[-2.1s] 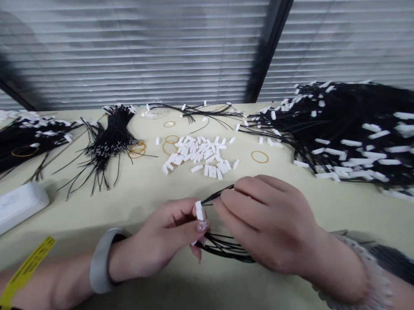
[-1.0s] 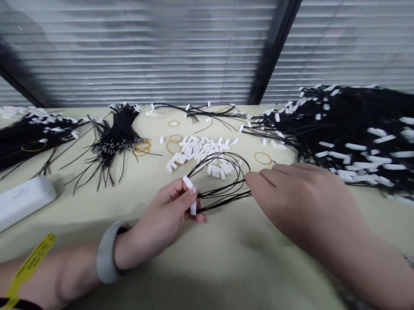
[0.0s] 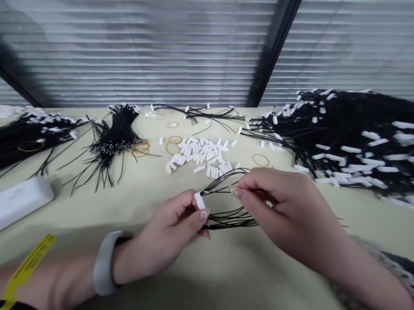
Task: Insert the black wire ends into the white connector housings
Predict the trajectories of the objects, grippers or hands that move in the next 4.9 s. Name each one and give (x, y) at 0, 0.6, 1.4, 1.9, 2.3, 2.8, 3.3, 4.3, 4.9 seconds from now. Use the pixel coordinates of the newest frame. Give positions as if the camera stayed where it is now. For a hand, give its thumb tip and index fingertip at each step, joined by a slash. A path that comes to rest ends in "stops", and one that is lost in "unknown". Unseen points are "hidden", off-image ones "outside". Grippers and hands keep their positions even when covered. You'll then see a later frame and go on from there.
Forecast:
black wire harness with white connectors: (223, 205) (221, 205) (220, 218) (229, 195) (215, 182) (239, 197) (251, 211) (226, 184) (219, 183)
left hand: (211, 210)/(204, 221) (211, 214)/(205, 225) (212, 220)/(207, 232) (204, 201)/(202, 211) (196, 193)/(195, 200) (200, 200)/(196, 211) (204, 209)/(199, 229) (198, 191)/(195, 199) (193, 186)/(192, 193)
right hand: (242, 191)/(242, 204) (237, 196)/(240, 212) (228, 197)/(227, 210) (260, 173)/(269, 184) (242, 193)/(254, 208) (215, 227)/(217, 234) (209, 220)/(204, 237) (271, 164)/(274, 171) (265, 155)/(260, 156)

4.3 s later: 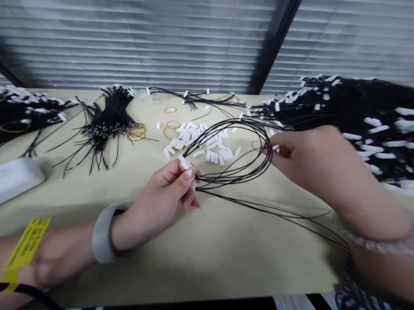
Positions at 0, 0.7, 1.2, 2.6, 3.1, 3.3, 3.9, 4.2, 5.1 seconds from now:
black wire harness with white connectors: (228, 165) (221, 163) (228, 167) (225, 187) (226, 189) (226, 188) (220, 194) (233, 181) (216, 161)
left hand: (199, 171)/(196, 180) (194, 166)/(193, 173) (200, 171)/(199, 179) (209, 186)/(206, 197) (207, 186)/(205, 199) (208, 187)/(206, 199) (213, 192)/(202, 206) (205, 179)/(204, 187) (195, 169)/(196, 178)
right hand: (274, 146)/(277, 153) (270, 135)/(265, 137) unknown

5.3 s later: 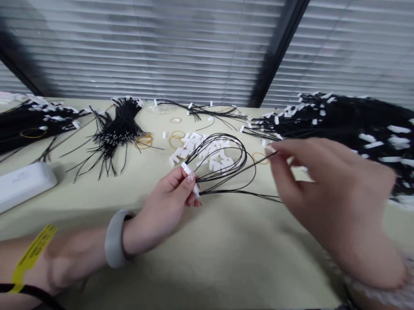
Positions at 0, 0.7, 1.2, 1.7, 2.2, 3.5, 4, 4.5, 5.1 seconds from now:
black wire harness with white connectors: (219, 168) (219, 172) (224, 174) (224, 173) (236, 182) (226, 185) (226, 191) stops
left hand: (196, 175)/(197, 185) (195, 177)/(197, 187) (198, 180)/(199, 190) (199, 178)/(202, 189) (209, 183)/(207, 192) (208, 199)/(209, 211) (208, 199)/(208, 209) (207, 194)/(211, 204) (209, 195)/(210, 206)

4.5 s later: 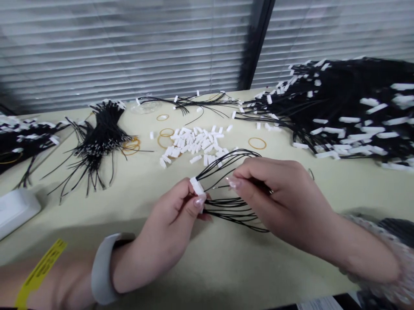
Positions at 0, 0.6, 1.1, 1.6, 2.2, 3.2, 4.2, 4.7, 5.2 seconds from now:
black wire harness with white connectors: (223, 189) (222, 191) (222, 189) (223, 187) (221, 189) (229, 178) (227, 169) (215, 167) (235, 180)
left hand: (203, 195)/(208, 205) (205, 196)/(208, 208) (205, 196)/(207, 208) (206, 199)/(207, 212) (207, 200)/(209, 213) (197, 182)/(200, 190) (189, 177)/(189, 180) (195, 186)/(188, 181) (204, 177)/(204, 184)
right hand: (235, 182)/(242, 198) (230, 186)/(233, 199) (229, 186)/(232, 198) (232, 188)/(234, 201) (227, 195)/(231, 208) (267, 143)/(262, 139) unknown

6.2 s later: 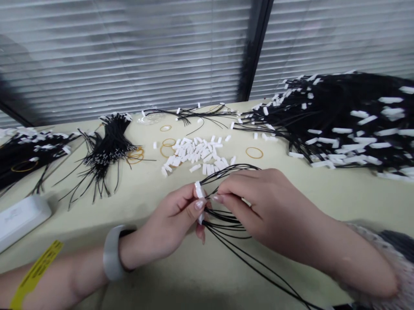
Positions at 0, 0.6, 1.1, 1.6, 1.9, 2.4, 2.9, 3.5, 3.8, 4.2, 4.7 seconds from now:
black wire harness with white connectors: (221, 208) (225, 189) (218, 174) (211, 170) (211, 176) (217, 179) (216, 180) (218, 183) (219, 185) stops
left hand: (205, 202)/(206, 211) (198, 190)/(199, 197) (191, 183)/(195, 190) (188, 179)/(193, 188) (192, 180)/(195, 190) (195, 186)/(199, 195) (194, 186)/(197, 196) (197, 189)/(199, 200) (198, 191)/(198, 203) stops
right hand: (227, 193)/(229, 209) (247, 196)/(260, 209) (261, 195)/(270, 208) unknown

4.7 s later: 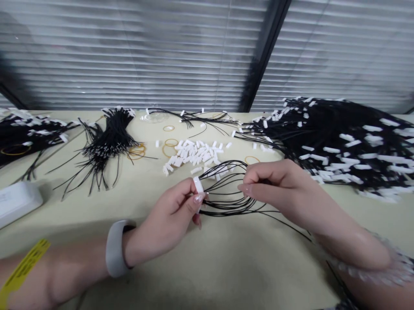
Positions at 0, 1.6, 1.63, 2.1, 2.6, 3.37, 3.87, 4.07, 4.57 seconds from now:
black wire harness with white connectors: (225, 189) (221, 175) (220, 174) (218, 170) (212, 165) (219, 173) (219, 194) stops
left hand: (203, 193)/(203, 204) (191, 177)/(195, 186) (190, 176)/(194, 185) (187, 175)/(192, 184) (182, 172)/(187, 179) (191, 176)/(194, 184) (205, 188)/(204, 201) stops
right hand: (241, 188)/(251, 203) (254, 174)/(263, 188) (252, 182)/(261, 194) (248, 202)/(264, 215) unknown

